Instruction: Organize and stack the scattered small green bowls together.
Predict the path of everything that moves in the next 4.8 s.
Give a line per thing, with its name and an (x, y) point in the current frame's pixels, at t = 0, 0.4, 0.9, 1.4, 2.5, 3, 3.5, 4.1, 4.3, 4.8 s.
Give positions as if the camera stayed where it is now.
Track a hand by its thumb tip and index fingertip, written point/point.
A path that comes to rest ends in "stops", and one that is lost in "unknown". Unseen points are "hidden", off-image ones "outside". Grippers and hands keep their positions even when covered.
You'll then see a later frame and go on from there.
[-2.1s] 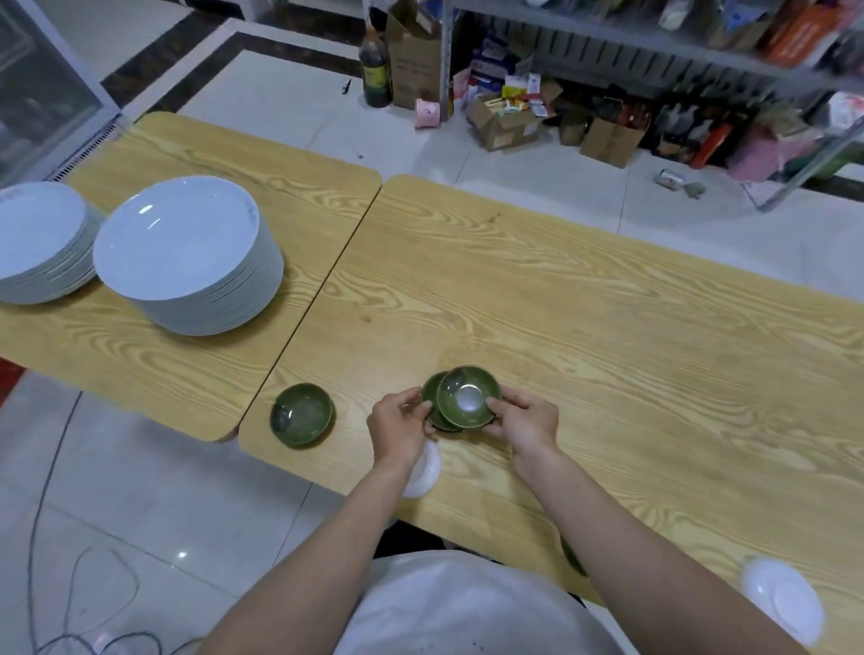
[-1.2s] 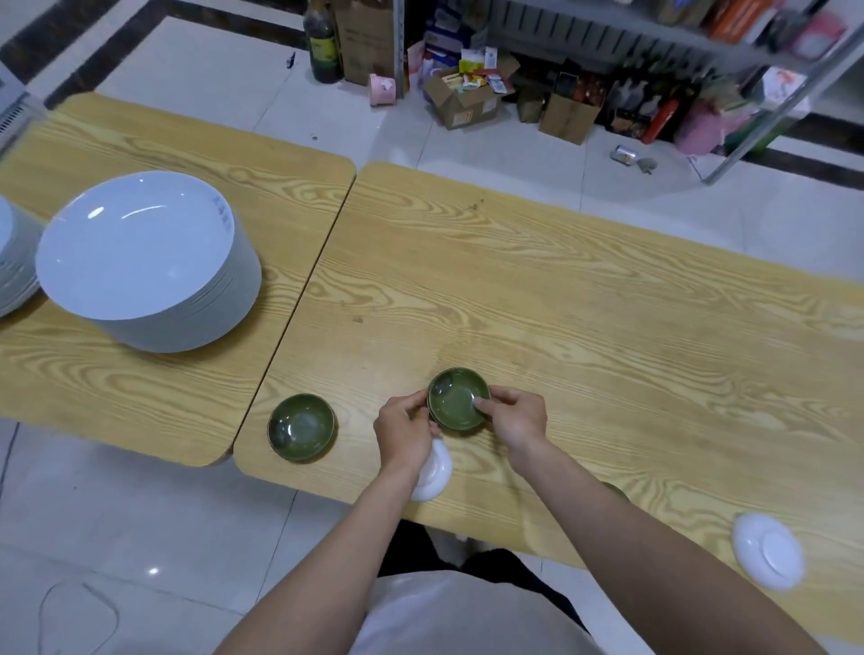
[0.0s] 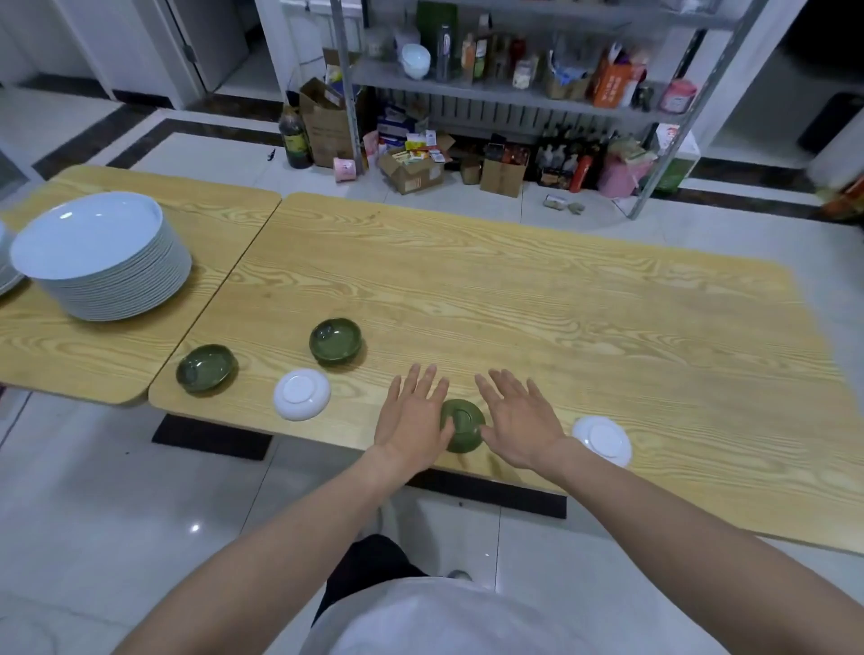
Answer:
small green bowl: (462, 425) (459, 424) (459, 414) (458, 408) (421, 384) (337, 364) (280, 351) (293, 354) (297, 345) (351, 316)
small green bowl: (205, 369) (205, 369) (205, 369) (205, 369) (205, 369) (205, 369) (205, 369) (212, 370) (215, 372) (288, 337)
left hand: (452, 412)/(444, 369) (455, 416)/(425, 407) (462, 423)/(436, 409) (433, 421)/(439, 408) (365, 392)/(352, 361) (275, 374)/(263, 345) (200, 370)/(196, 357) (197, 387)/(198, 375) (192, 389)/(199, 371) (267, 348)/(270, 329)
right hand: (479, 420)/(478, 369) (469, 422)/(498, 412) (462, 422)/(481, 414) (468, 431)/(480, 417) (440, 399)/(447, 381) (356, 378)/(365, 361) (293, 363)/(306, 348) (307, 368)/(315, 354) (308, 359)/(320, 345) (364, 332)/(371, 318)

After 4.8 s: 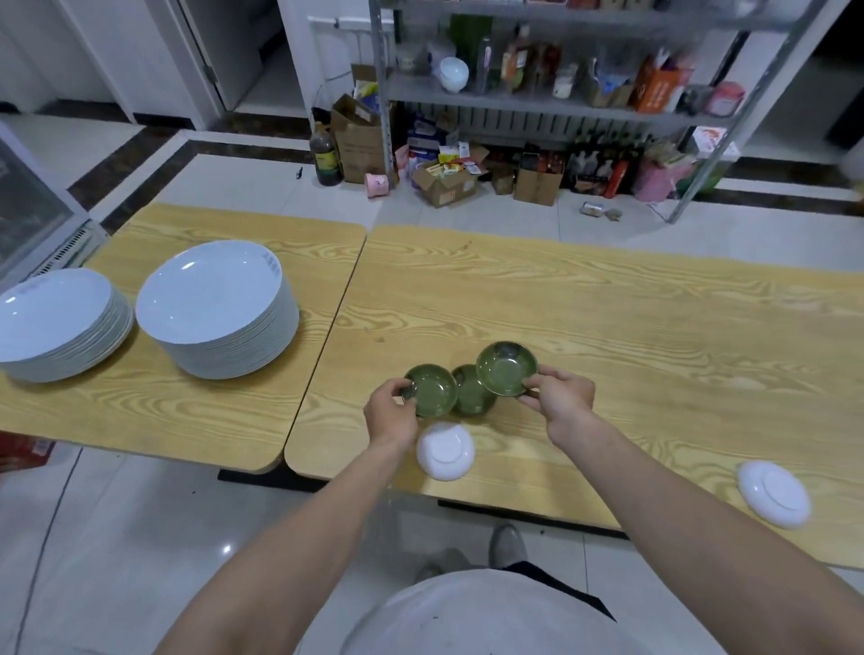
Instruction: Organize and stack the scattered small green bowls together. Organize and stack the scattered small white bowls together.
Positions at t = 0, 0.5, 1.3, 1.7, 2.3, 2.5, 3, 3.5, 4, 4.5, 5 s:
small green bowl: (506, 369) (530, 364) (474, 386) stops
small green bowl: (429, 390) (471, 388) hidden hidden hidden hidden hidden hidden hidden hidden hidden
small white bowl: (774, 493) (774, 493) (774, 493) (774, 493) (774, 493) (774, 493) (774, 493) (763, 486) (754, 490) (753, 447) (723, 462)
left hand: (409, 404)/(414, 384) (452, 391)/(450, 375) (443, 401)/(445, 391) (440, 398)/(446, 387) (496, 390)/(483, 368) (527, 410)/(516, 376) (682, 475)/(657, 427) (778, 509)/(749, 466) (785, 492)/(756, 487) (762, 467)/(744, 441) (713, 448)/(716, 441)
right hand: (523, 386)/(531, 372) (547, 381)/(554, 367) (494, 393)/(498, 380) (489, 398)/(496, 383) (512, 407)/(518, 372) (551, 424)/(562, 385) (720, 479)/(729, 443) (810, 515)/(813, 481) (783, 494)/(805, 515) (775, 471)/(810, 471) (780, 497)/(765, 488)

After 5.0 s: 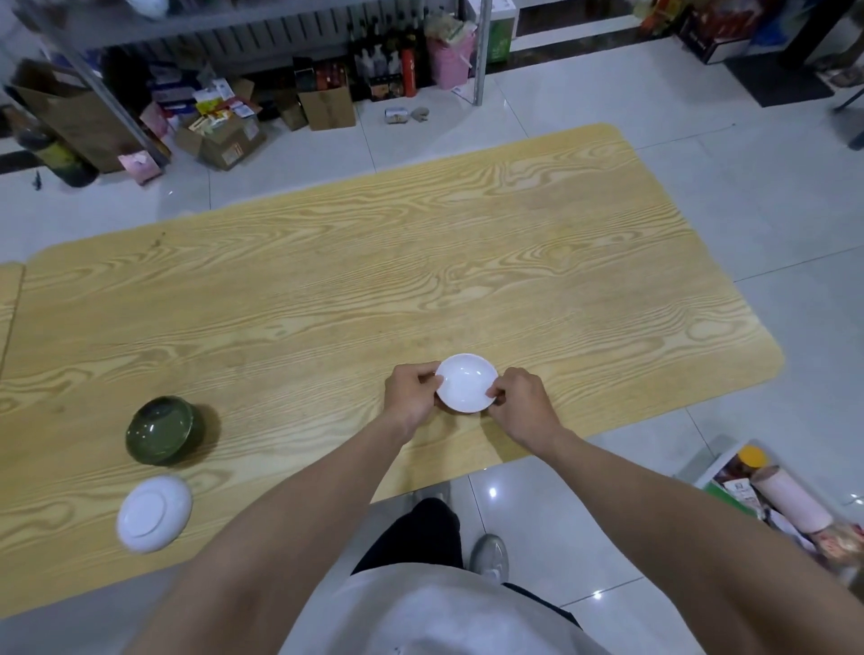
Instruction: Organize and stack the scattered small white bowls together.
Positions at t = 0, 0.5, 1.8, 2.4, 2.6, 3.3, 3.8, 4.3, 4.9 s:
small white bowl: (154, 513) (154, 513) (154, 513) (150, 512) (151, 513) (140, 508) (188, 515) (219, 480) (396, 395)
left hand: (436, 382)/(444, 371) (424, 381)/(429, 387) (176, 525)/(156, 492) (154, 524)/(123, 516) (159, 521)/(138, 526) (142, 538)/(100, 518) (162, 556)/(159, 516) (171, 533)/(168, 495) (331, 470)/(320, 421)
right hand: (501, 404)/(492, 398) (500, 397)/(497, 389) (218, 523)/(212, 466) (147, 537)/(183, 493) (143, 527)/(166, 522) (135, 537)/(167, 492) (222, 527)/(212, 522) (250, 489)/(243, 471) (422, 430)/(427, 400)

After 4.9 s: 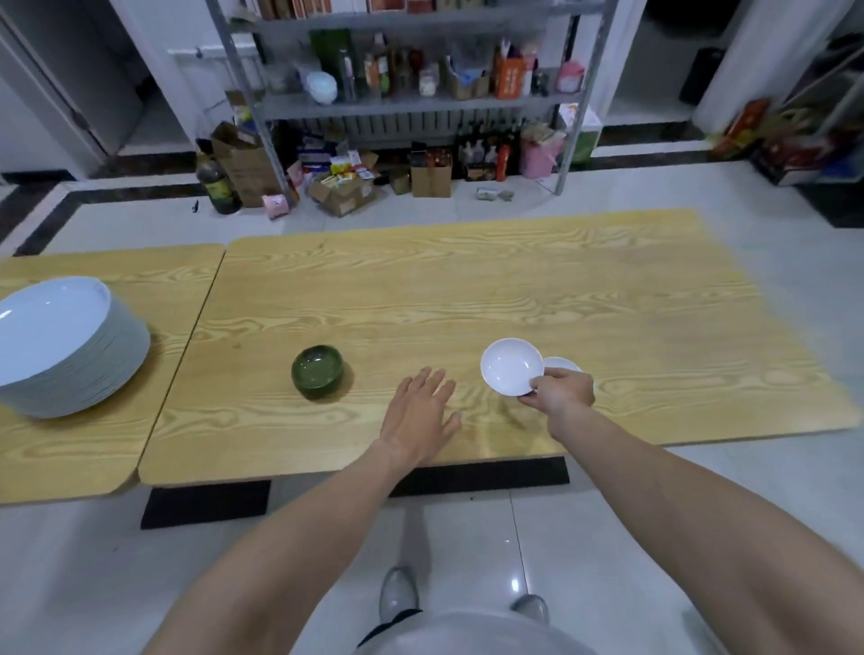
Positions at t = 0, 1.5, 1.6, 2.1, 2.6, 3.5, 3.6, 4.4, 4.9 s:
small white bowl: (563, 366) (528, 366) (509, 359) (427, 324) (423, 332) (441, 335) (442, 336) (434, 335) (434, 335)
small white bowl: (512, 366) (589, 340) (570, 339) (469, 325) (449, 331) (442, 349) (443, 349) hidden hidden
left hand: (460, 407)/(451, 373) (503, 378)/(503, 355) (486, 373)/(483, 349) (407, 337)/(404, 317) (405, 341)/(405, 323) (421, 340)/(423, 324) (422, 341)/(423, 326) (409, 317)/(406, 304) (365, 293)/(340, 261)
right hand: (533, 392)/(536, 374) (599, 365)/(603, 354) (582, 364)/(585, 352) (486, 348)/(488, 337) (459, 351)/(460, 343) (463, 345)/(460, 340) (463, 345)/(461, 340) (456, 321)/(465, 306) (420, 307)/(420, 257)

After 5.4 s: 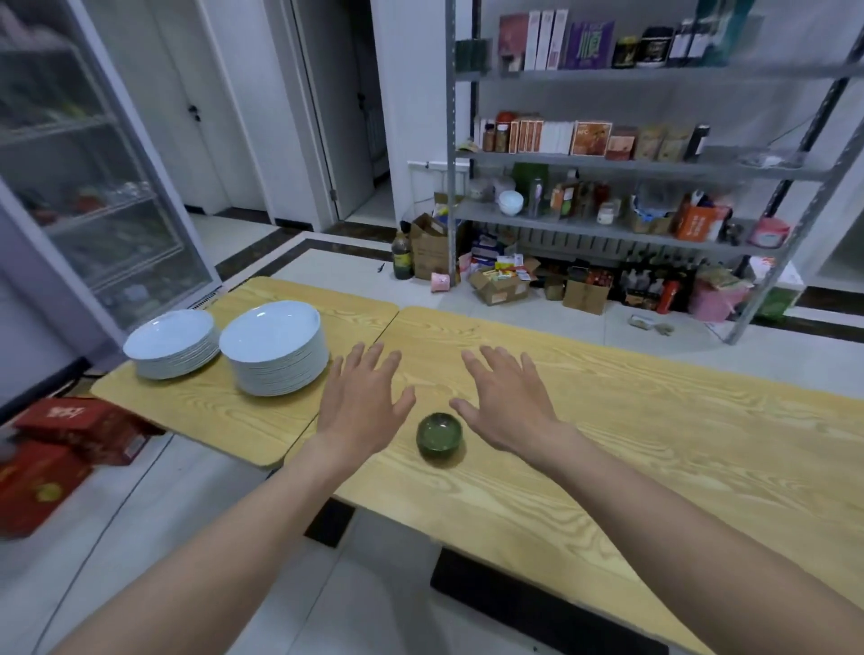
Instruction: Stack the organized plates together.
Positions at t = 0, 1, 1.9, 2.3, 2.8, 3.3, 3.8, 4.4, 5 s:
tall stack of large white plates: (274, 346) (274, 346) (284, 346) (291, 351) (285, 346) (305, 311) (421, 346) (636, 402) (832, 409)
left hand: (413, 381)/(396, 344) (219, 354)/(204, 330) (240, 341)/(232, 321) (238, 342)/(239, 334) (232, 339)/(238, 325) (253, 301)/(268, 282) (361, 332)/(386, 301) (571, 390)/(585, 348) (765, 396)/(765, 353)
right hand: (450, 392)/(465, 342) (253, 355)/(271, 317) (281, 333)/(318, 311) (293, 340)/(315, 332) (296, 345)/(310, 328) (312, 315)/(340, 291) (441, 369)/(471, 337) (694, 438)/(723, 393) outside

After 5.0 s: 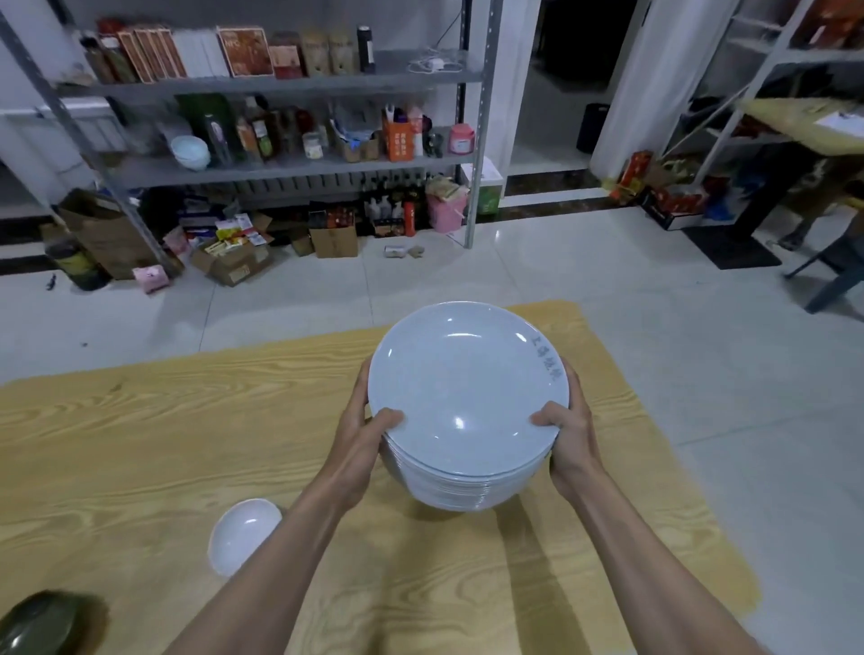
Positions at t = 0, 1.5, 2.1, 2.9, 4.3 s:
tall stack of large white plates: (468, 396) (564, 310) (564, 312) (572, 324) hidden
left hand: (403, 415)/(396, 353) (527, 330)/(502, 301) (522, 335)/(508, 304) (498, 368)/(485, 350) outside
right hand: (532, 422)/(533, 360) (602, 334)/(596, 300) (602, 335)/(595, 305) (590, 369)/(588, 375) outside

